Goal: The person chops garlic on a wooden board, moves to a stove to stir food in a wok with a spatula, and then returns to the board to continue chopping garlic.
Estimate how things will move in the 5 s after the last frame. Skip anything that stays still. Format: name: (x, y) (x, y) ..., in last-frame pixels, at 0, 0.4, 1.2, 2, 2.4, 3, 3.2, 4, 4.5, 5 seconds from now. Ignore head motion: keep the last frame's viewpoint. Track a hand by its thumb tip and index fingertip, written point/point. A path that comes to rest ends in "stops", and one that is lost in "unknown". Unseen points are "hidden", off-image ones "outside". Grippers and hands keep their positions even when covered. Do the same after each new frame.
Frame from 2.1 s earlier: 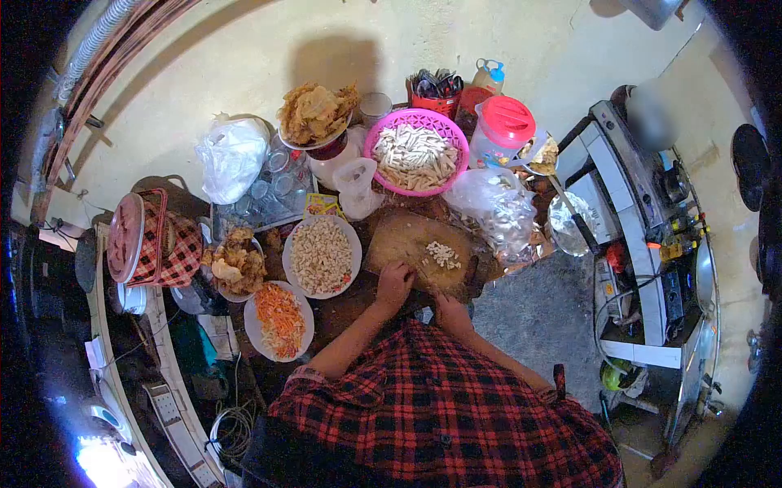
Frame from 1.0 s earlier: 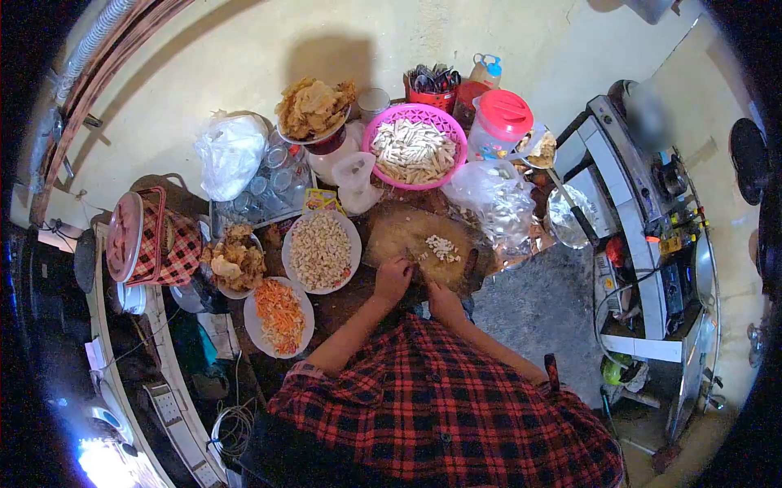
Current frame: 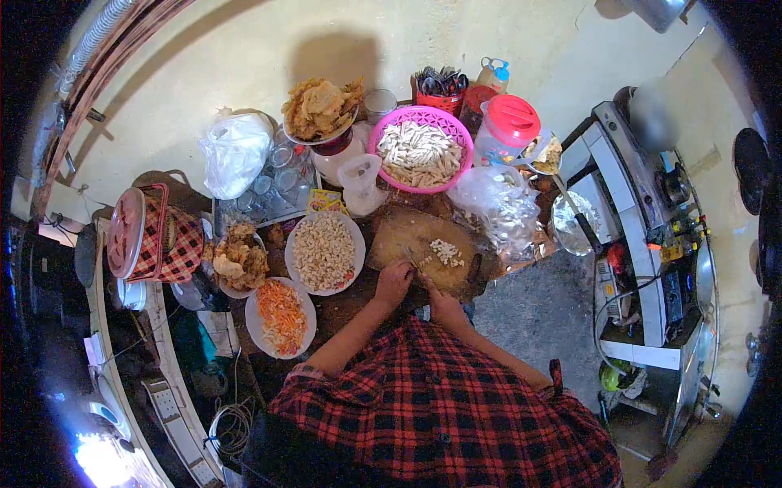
kitchen knife: (419, 271) (420, 269) (473, 258) (473, 252) (449, 267) (439, 266) (440, 257) (443, 271) stops
pale food strip: hidden hidden hidden (440, 154) (422, 231) (415, 256) (416, 256) (427, 258) stops
left hand: (413, 273)/(411, 268) (413, 272)/(411, 267) (436, 233)/(439, 218) (450, 157)/(446, 152) (420, 235)/(415, 226) (413, 260)/(410, 253) (413, 261)/(410, 254) (424, 262)/(425, 257) stops
right hand: (433, 300)/(427, 275) (436, 300)/(429, 275) (476, 280)/(478, 256) (478, 275)/(478, 251) (456, 293)/(450, 269) (449, 291)/(445, 267) (443, 283)/(439, 260) (450, 300)/(450, 273) stops

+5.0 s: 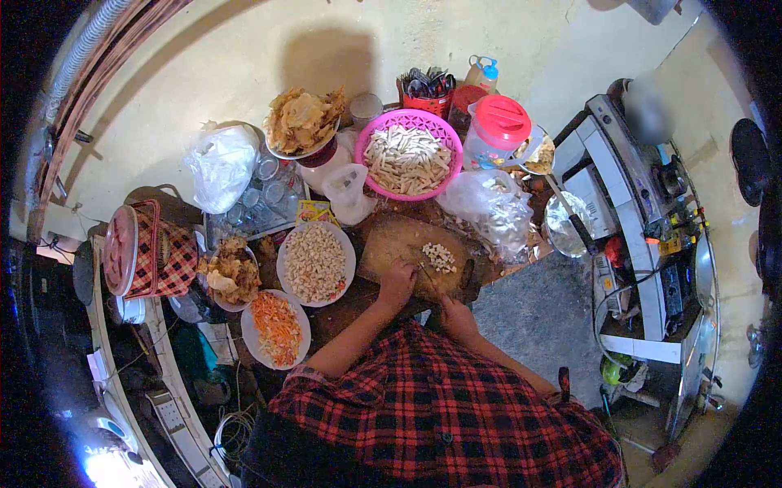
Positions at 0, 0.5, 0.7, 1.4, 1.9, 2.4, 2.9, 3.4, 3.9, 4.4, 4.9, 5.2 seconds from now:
kitchen knife: (431, 282) (432, 283) (432, 281) (426, 279) (425, 286) (423, 283) (419, 283) (418, 285) (416, 284) (415, 284) (416, 283) (444, 284)
left hand: (415, 276)/(413, 270) (417, 276)/(414, 271) (414, 274)/(411, 270) (415, 277)/(412, 272) (410, 279)/(410, 272) (410, 278)/(409, 272) (407, 280)/(405, 275) (405, 278)/(403, 273) (404, 275)/(399, 270) (402, 275)/(395, 270) (402, 273)/(395, 268) (417, 268)/(410, 261)
right hand: (443, 308)/(438, 283) (440, 305)/(435, 282) (441, 310)/(438, 286) (434, 306)/(430, 280) (435, 310)/(432, 285) (431, 304)/(427, 280) (433, 308)/(427, 284) (432, 310)/(425, 283) (427, 306)/(421, 281) (428, 314)/(424, 288) (431, 309)/(423, 285) (452, 309)/(450, 287)

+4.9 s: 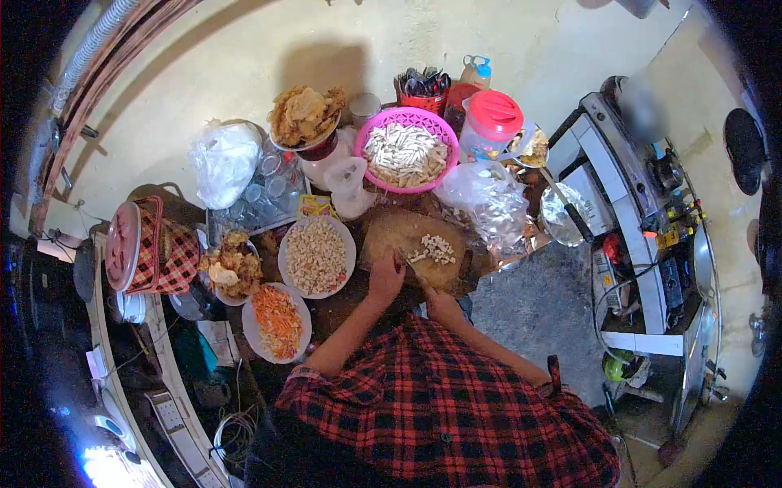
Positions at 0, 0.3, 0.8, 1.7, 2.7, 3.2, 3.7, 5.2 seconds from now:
kitchen knife: (415, 273) (443, 273) (478, 264) (439, 269) (423, 277) (419, 274) (442, 271) (438, 270)
left hand: (401, 264)/(395, 258) (416, 259)/(409, 251) (405, 179)/(398, 169) (413, 266)/(411, 258) (406, 271)/(404, 266) (406, 271)/(403, 266) (414, 260)/(412, 256) (409, 270)/(407, 265)
right hand: (431, 299)/(423, 276) (452, 298)/(449, 275) (479, 296)/(485, 270) (450, 295)/(446, 272) (436, 302)/(429, 279) (432, 300)/(424, 275) (452, 297)/(449, 274) (449, 294)/(445, 270)

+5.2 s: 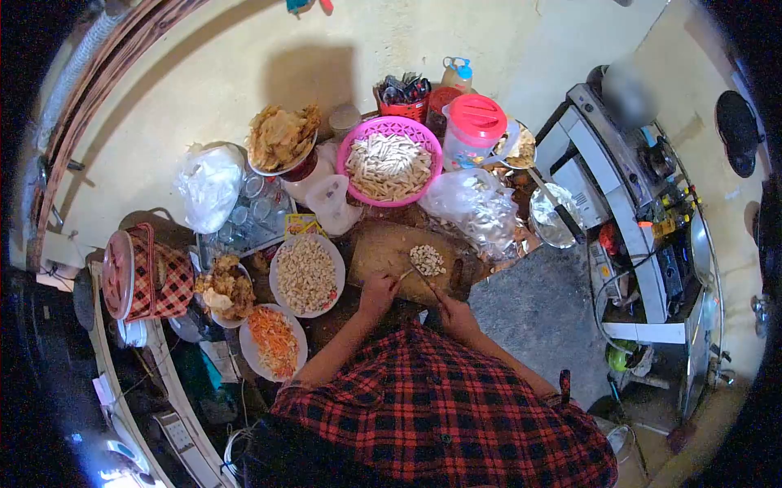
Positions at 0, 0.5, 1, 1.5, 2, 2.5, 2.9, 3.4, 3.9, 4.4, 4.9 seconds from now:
kitchen knife: (428, 283) (419, 283) (416, 287) (412, 289) (411, 288) (405, 288) (404, 289) (402, 290) stops
right hand: (440, 306)/(435, 284) (431, 307)/(423, 283) (429, 309)/(422, 285) (427, 311)/(418, 288) (425, 314)/(415, 289) (423, 312)/(410, 289) (420, 314)/(408, 290) (418, 312)/(407, 291) stops

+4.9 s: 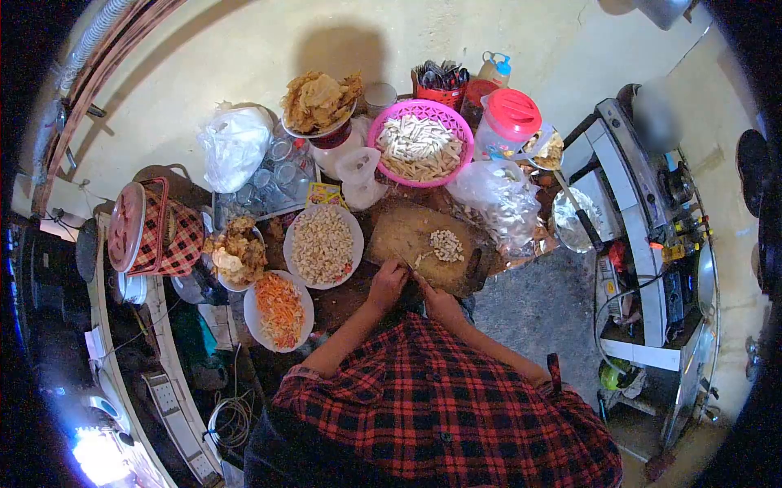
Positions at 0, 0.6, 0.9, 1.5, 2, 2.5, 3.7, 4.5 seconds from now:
kitchen knife: (414, 272) (452, 261) (484, 260) (502, 272) (445, 265) (429, 264) (428, 271) (424, 272)
pale food strip: hidden hidden hidden hidden (422, 232) (419, 257) (415, 258) (411, 259)
left hand: (406, 276)/(405, 270) (423, 264)/(422, 261) (450, 238)/(448, 234) (453, 156)/(456, 150) (420, 235)/(419, 228) (414, 262)/(413, 258) (410, 265)/(412, 260) (407, 269)/(410, 261)
right hand: (428, 299)/(418, 273) (459, 288)/(459, 266) (484, 288)/(490, 265) (501, 298)/(510, 275) (454, 296)/(449, 274) (445, 296)/(441, 271) (436, 295)/(431, 270) (435, 296)/(430, 271)

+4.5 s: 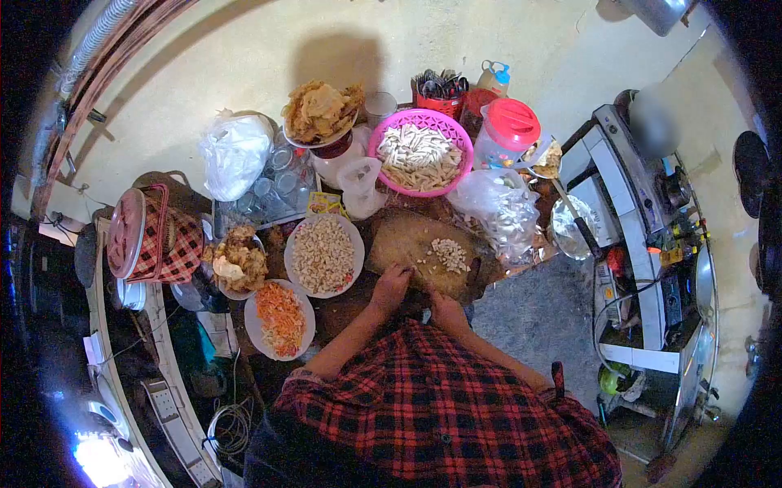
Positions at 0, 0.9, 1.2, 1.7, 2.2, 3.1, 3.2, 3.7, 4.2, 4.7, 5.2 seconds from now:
kitchen knife: (424, 281) (418, 283) (416, 273) (415, 276) (414, 278) (478, 264) (482, 262) (489, 264) (445, 270) (438, 277) (433, 274)
pale food strip: hidden hidden hidden hidden hidden hidden hidden (431, 173) (420, 256) (420, 264) (420, 264)
left hand: (407, 278)/(411, 270) (407, 283)/(409, 276) (406, 275)/(403, 270) (406, 269)/(399, 260) (404, 270)/(397, 261) (447, 247)/(442, 238) (452, 217)/(446, 209) (436, 178)/(433, 172) (421, 258)/(416, 252) (414, 272)/(411, 264) (414, 270)/(412, 266)
right hand: (435, 304)/(430, 279) (430, 306)/(424, 279) (430, 301)/(421, 275) (429, 302)/(421, 276) (428, 304)/(419, 276) (476, 291)/(483, 267) (480, 292)/(488, 268) (488, 290)/(493, 268) (454, 299)/(451, 277) (449, 303)/(446, 279) (444, 304)/(441, 279)

